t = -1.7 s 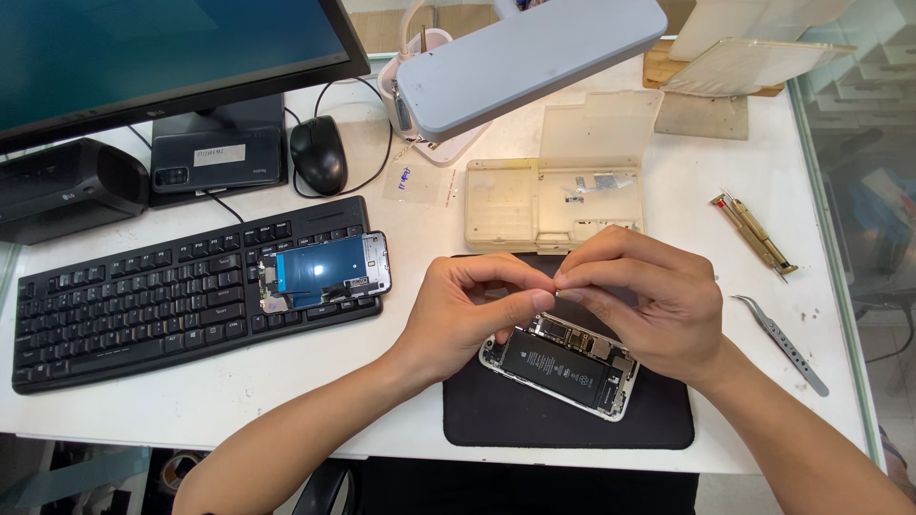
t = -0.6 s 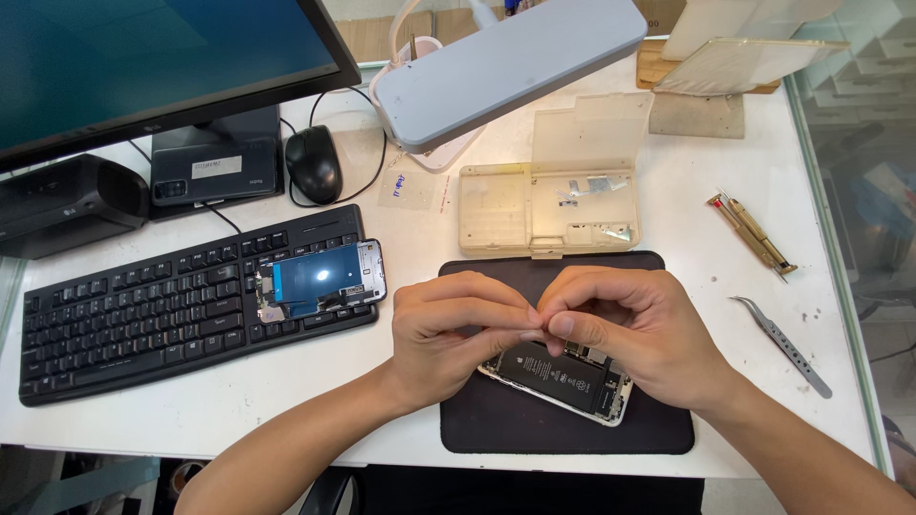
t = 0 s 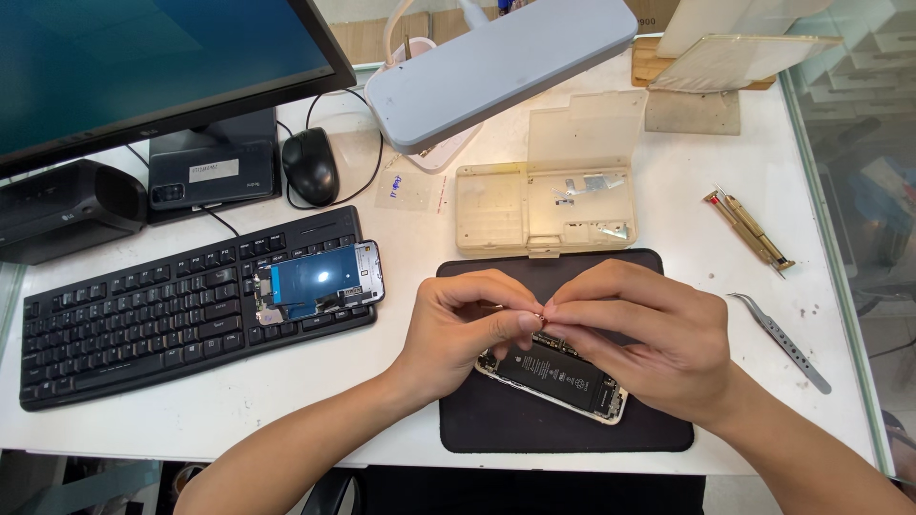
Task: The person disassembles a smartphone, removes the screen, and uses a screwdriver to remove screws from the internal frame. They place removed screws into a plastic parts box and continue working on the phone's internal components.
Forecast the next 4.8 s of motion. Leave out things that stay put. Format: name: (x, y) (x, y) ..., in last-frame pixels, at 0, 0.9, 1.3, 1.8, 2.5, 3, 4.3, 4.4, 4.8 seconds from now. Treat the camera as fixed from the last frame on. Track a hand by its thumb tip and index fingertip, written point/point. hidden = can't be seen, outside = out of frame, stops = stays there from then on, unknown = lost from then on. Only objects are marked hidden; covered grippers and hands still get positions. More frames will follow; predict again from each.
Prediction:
tiny phone component: (542, 318) (620, 378) (617, 409) (609, 402) (608, 410) (607, 412) (592, 411) (598, 410) (591, 412)
left hand: (528, 320)/(534, 315) (528, 406)/(587, 350) (523, 394)/(564, 354) (575, 446)/(583, 400) stops
right hand: (554, 325)/(554, 303) (628, 384)/(624, 377) (629, 408)/(619, 400) (622, 406)/(615, 398) (621, 418)/(615, 404) (618, 420)/(614, 407) (603, 433)/(604, 410) (609, 435)/(607, 409) (605, 439)/(597, 413)

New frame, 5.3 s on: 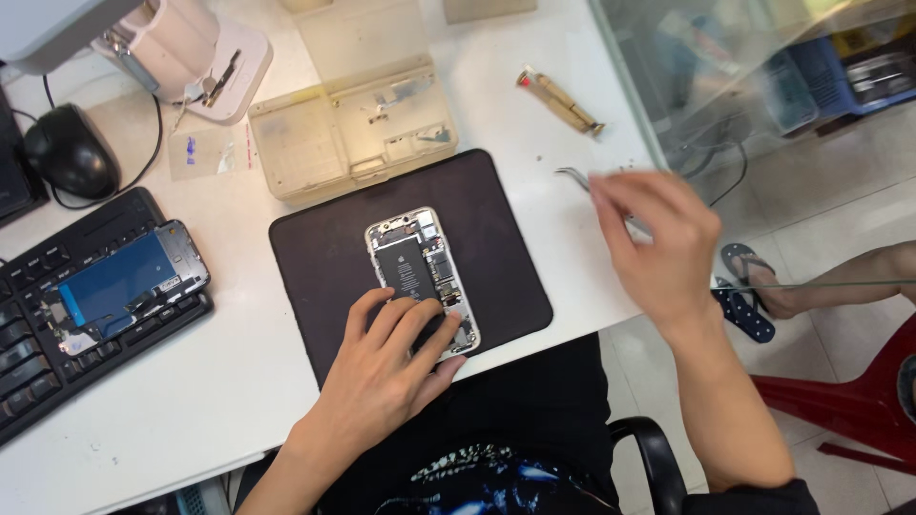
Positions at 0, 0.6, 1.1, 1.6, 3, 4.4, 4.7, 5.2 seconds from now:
gold precision screwdriver with dark cap: (567, 103) (561, 184) (556, 260) (522, 278) (519, 282) (520, 287) stops
right hand: (599, 199)/(594, 178) (582, 99)/(591, 97) (561, 241)/(554, 243) (508, 294)/(542, 212) (503, 298)/(527, 223) (504, 299)/(531, 230) (503, 300)/(527, 232) (501, 302)/(526, 235)

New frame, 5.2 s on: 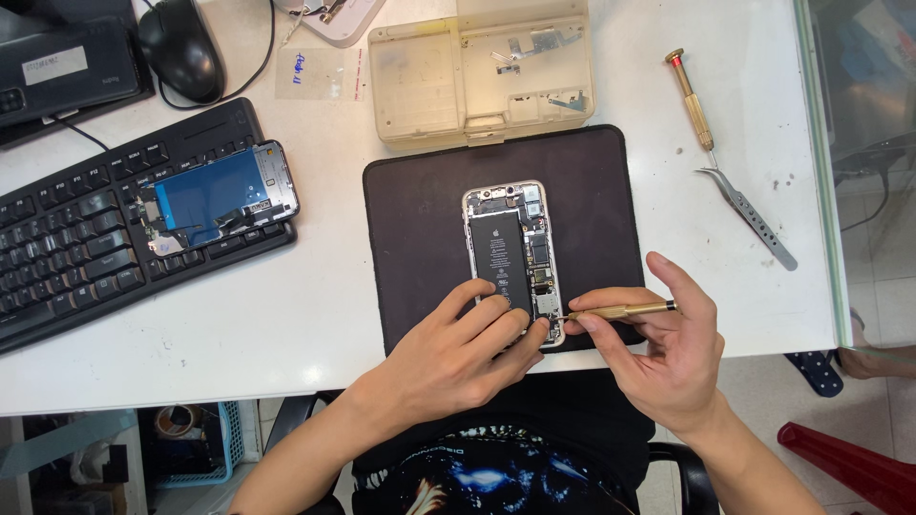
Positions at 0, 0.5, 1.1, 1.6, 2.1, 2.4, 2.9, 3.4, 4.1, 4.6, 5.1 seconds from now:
right hand: (591, 317)/(648, 254) (592, 319)/(648, 254) (597, 319)/(661, 252) (596, 315)/(657, 252) (597, 312)/(658, 251) (592, 315)/(651, 251) (603, 311)/(666, 242) (604, 312)/(669, 248) (600, 318)/(662, 264) (595, 317)/(651, 259) (595, 312)/(655, 254)

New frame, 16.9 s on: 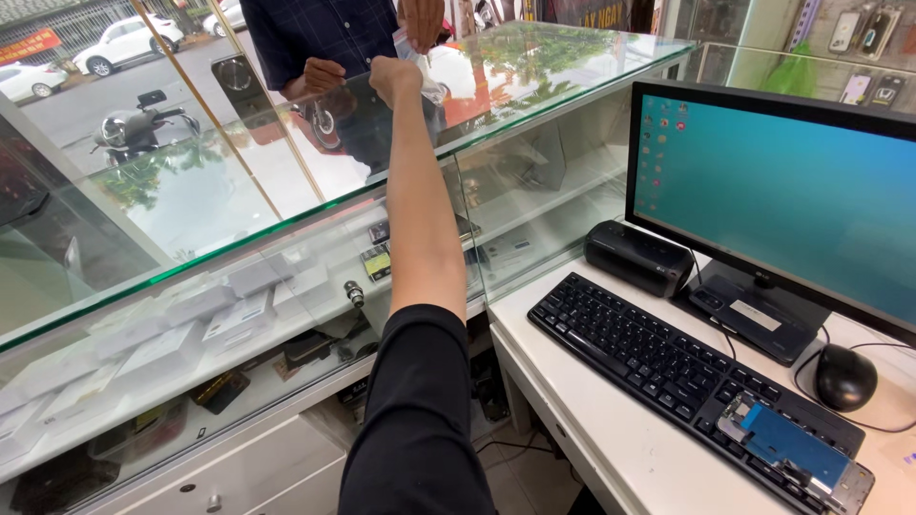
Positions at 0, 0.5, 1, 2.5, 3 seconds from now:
small clear zip bag: (418, 64) (479, 67) outside (697, 360) (670, 328)
left hand: (400, 45)/(389, 52) (473, 51)/(481, 45) (852, 341)/(871, 328) (701, 341)/(681, 320) outside

